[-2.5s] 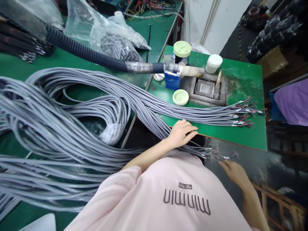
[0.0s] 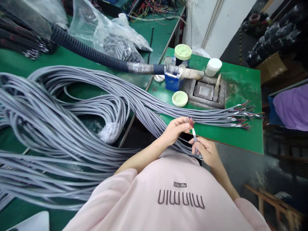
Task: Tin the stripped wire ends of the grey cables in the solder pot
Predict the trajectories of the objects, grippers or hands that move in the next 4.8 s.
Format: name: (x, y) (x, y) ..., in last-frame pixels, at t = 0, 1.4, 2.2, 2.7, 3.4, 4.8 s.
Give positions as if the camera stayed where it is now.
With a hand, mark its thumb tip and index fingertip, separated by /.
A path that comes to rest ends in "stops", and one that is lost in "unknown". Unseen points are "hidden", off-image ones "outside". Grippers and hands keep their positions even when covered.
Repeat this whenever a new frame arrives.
grey cable with stripped wire ends: (196, 141) (201, 122) (201, 116) (217, 107) (216, 106) (206, 134)
left hand: (191, 125)/(192, 124) (183, 126)/(181, 113) (177, 123)/(179, 120) (176, 123)/(178, 119) (177, 124)/(178, 119) (186, 128)/(188, 125)
right hand: (195, 142)/(188, 142) (195, 118)/(189, 110) (186, 100)/(182, 97) (208, 94)/(205, 89) (208, 95)/(207, 91) (201, 130)/(204, 115)

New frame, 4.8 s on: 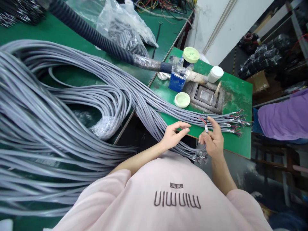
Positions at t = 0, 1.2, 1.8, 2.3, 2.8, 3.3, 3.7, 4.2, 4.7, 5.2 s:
grey cable with stripped wire ends: (207, 137) (198, 147) (193, 144) (212, 127) (194, 97) (182, 95) (179, 99) (190, 91) (199, 90) (198, 90)
left hand: (189, 130)/(190, 127) (202, 140)/(199, 144) (195, 132)/(194, 132) (187, 126)/(188, 123) (183, 129)/(183, 128) stops
right hand: (203, 132)/(207, 119) (195, 130)/(195, 130) (204, 134)/(203, 128) (207, 122)/(206, 115) (197, 85)/(195, 88) (183, 83)/(184, 87) (179, 86)/(182, 89) (196, 80)/(200, 84) (212, 83)/(213, 86) (210, 84)/(211, 87)

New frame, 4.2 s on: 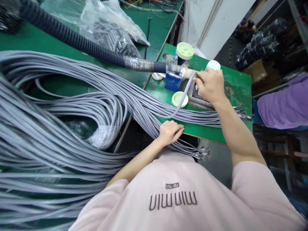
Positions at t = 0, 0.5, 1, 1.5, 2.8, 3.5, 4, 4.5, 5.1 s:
grey cable with stripped wire ends: (187, 90) (197, 87) (196, 87) (208, 104) (202, 154) (200, 153) (202, 152) (199, 152) (196, 151)
left hand: (182, 130)/(183, 128) (182, 129)/(183, 128) (182, 130)/(183, 128) (186, 137)/(189, 136) (206, 138)/(203, 142) (206, 138)/(204, 142) (204, 135)/(200, 131) (201, 133)/(201, 128) (204, 132)/(198, 130)
right hand: (193, 78)/(197, 81) (210, 79)/(211, 82) (207, 80)/(209, 83) (216, 91)/(212, 89) (201, 153)/(198, 152) (200, 152)/(192, 155) (203, 150)/(197, 151) (200, 149)/(195, 151) (195, 148)/(191, 150)

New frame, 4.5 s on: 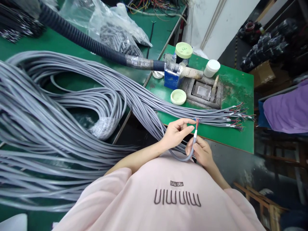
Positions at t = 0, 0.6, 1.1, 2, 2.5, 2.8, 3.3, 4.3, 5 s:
grey cable with stripped wire ends: (193, 147) (190, 146) (195, 148) (194, 134) (199, 120) (199, 112) (200, 111) (213, 105) (211, 119)
left hand: (194, 127)/(195, 123) (198, 126)/(193, 125) (197, 137)/(195, 138) (186, 121)/(184, 122) (181, 118)/(181, 118) (178, 122)/(178, 121) (178, 122)/(178, 121) stops
right hand: (194, 144)/(189, 146) (189, 143)/(186, 146) (199, 132)/(192, 134) (189, 120)/(189, 121) (185, 97)/(187, 101) (183, 94)/(183, 97) (184, 93)/(186, 96) (207, 89)/(209, 90) (209, 102)/(207, 107)

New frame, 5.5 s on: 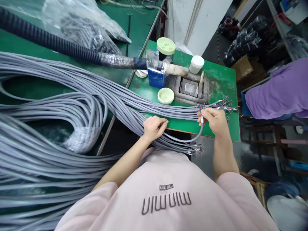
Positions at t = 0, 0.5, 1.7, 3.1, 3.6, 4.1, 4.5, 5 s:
grey cable with stripped wire ends: (202, 128) (206, 145) (194, 132) (183, 141) (185, 138) (190, 135) (187, 134) (187, 119)
left hand: (167, 122)/(166, 122) (167, 122)/(166, 121) (176, 132)/(176, 132) (177, 129)/(179, 129) (182, 126)/(178, 126) (185, 126)/(183, 125) (181, 123)/(179, 123) (167, 117)/(168, 116)
right hand: (201, 110)/(198, 116) (211, 129)/(208, 134) (194, 133)/(189, 134) (182, 141)/(178, 145) (181, 140)/(182, 126) (186, 128)/(183, 123) (184, 122)/(181, 122) (178, 96)/(178, 101)

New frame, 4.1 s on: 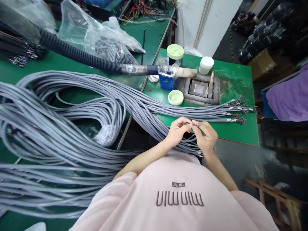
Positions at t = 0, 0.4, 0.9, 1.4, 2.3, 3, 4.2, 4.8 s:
grey cable with stripped wire ends: (199, 135) (195, 134) (196, 120) (195, 111) (211, 102) (211, 102) (200, 131) (194, 140)
left hand: (193, 125)/(192, 125) (190, 122)/(188, 123) (176, 117)/(177, 117) (173, 119)/(176, 118) (171, 118)/(172, 116) (171, 118)/(172, 116) (194, 120)/(195, 115) (191, 120)/(195, 131)
right hand: (194, 128)/(191, 123) (193, 122)/(189, 122) (186, 96)/(187, 101) (178, 94)/(180, 96) (207, 86)/(207, 88) (206, 87)/(206, 89) (195, 115)/(196, 121) (188, 134)/(183, 136)

